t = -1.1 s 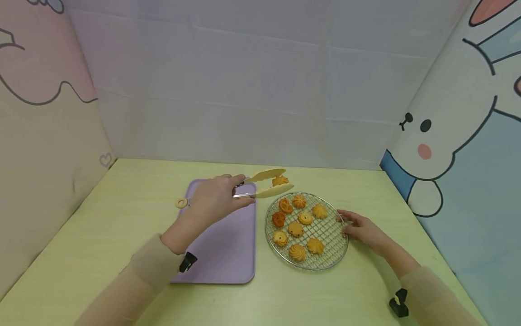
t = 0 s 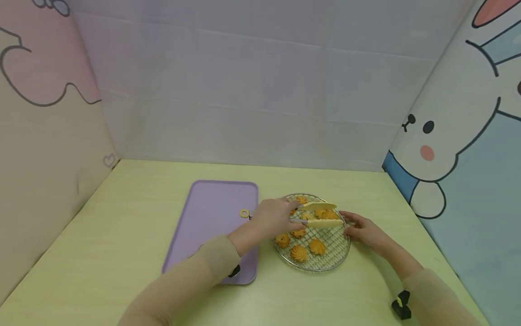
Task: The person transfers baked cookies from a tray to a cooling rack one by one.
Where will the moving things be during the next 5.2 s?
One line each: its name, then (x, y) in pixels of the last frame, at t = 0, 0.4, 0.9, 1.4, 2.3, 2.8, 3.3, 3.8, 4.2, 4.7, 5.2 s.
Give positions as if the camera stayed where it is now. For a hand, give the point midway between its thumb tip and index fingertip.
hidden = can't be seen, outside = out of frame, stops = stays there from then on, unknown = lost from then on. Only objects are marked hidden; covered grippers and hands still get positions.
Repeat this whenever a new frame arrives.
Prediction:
yellow-tipped metal tongs: (296, 216) (302, 222) (305, 226) (299, 220) (255, 196) (228, 186) (197, 179) (172, 177) (159, 180) (152, 183) (148, 188)
golden swirl cookie: (330, 216) (331, 224) (331, 232) stops
left hand: (301, 217) (305, 225) (305, 232) (303, 221) (260, 198) (232, 188) (202, 178) (176, 176) (161, 178) (155, 181) (152, 187)

